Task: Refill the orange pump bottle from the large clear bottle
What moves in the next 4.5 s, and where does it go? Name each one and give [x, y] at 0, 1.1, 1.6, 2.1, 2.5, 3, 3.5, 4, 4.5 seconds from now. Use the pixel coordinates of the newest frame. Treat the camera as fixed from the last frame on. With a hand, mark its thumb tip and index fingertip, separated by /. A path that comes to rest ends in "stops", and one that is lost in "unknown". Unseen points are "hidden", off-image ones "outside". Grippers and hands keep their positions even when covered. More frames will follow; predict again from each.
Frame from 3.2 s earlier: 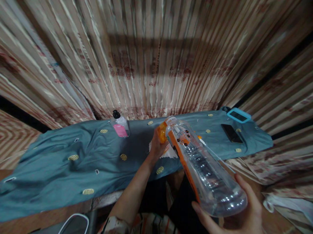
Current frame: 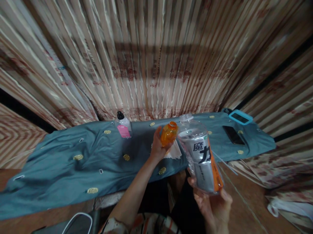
large clear bottle: [200, 156] [135, 154] [127, 147] [121, 143] [122, 144] [123, 144] [123, 143] [122, 145] [123, 146]
white bottle cap: hidden [193, 149] [193, 149] [190, 148] [191, 149] [191, 153] [151, 162] [125, 132] [121, 133]
left hand: [173, 142]/[162, 128] [148, 169]/[136, 157] unknown
right hand: [219, 185]/[205, 171] [155, 162]/[144, 165] [186, 154]/[191, 149] [187, 149]/[191, 146] [188, 150]/[191, 146] [188, 152]/[192, 150] [148, 165]/[152, 154] [128, 136]/[128, 132] [126, 141]/[127, 132]

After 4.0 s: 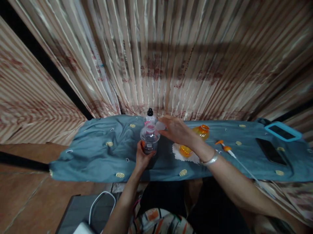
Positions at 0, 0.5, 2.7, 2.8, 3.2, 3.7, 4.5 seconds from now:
orange pump head with tube: [228, 150] [228, 150] [271, 98] [274, 94] [238, 108] [213, 121] [213, 122]
white bottle cap: [160, 126] [163, 126] [210, 153] stops
left hand: [155, 151]/[144, 141] [155, 151]/[144, 142] [194, 155]/[183, 138] [194, 154]/[183, 137] [193, 149]/[185, 137] stops
right hand: [157, 131]/[158, 127] [159, 135]/[160, 127] [270, 93]/[265, 97] [272, 90]/[271, 95] [223, 120]/[228, 110] [203, 129]/[200, 121] [203, 131]/[200, 126]

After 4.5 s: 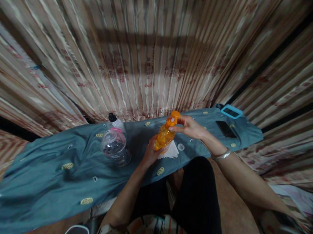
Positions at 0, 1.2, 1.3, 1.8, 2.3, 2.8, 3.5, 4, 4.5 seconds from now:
right hand: [167, 130]/[166, 124] [165, 127]/[167, 123] [165, 125]/[169, 122] [163, 125]/[168, 121] [164, 126]/[167, 120] [163, 125]/[165, 123] [163, 126]/[165, 125] [161, 125]/[166, 124] [161, 123]/[165, 123]

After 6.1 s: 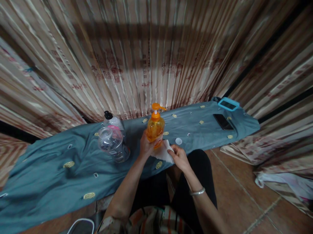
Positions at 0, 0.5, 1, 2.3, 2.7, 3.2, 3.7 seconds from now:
orange translucent bottle: [155, 129] [156, 132] [157, 134] [160, 133] [162, 131] stops
orange pump head with tube: [156, 111] [160, 112] [163, 113] [167, 113] stops
white paper tissue: [163, 151] [161, 128] [158, 121] [167, 121] [168, 131] [171, 132] [173, 123]
right hand: [165, 148]/[167, 147] [163, 132]/[160, 128] [153, 119]/[161, 113] [158, 126]/[162, 121] [158, 135]/[164, 129] [160, 135]/[164, 127] [165, 119]/[163, 120]

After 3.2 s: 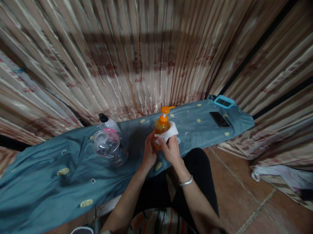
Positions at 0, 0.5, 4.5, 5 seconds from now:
white paper tissue: [169, 133] [171, 123] [150, 145] [152, 151]
left hand: [156, 144]/[154, 134] [156, 148]/[154, 134] [150, 132]/[153, 133] [153, 141]/[156, 139]
right hand: [158, 137]/[162, 127] [163, 120]/[161, 120] [159, 136]/[160, 131] [159, 135]/[160, 131]

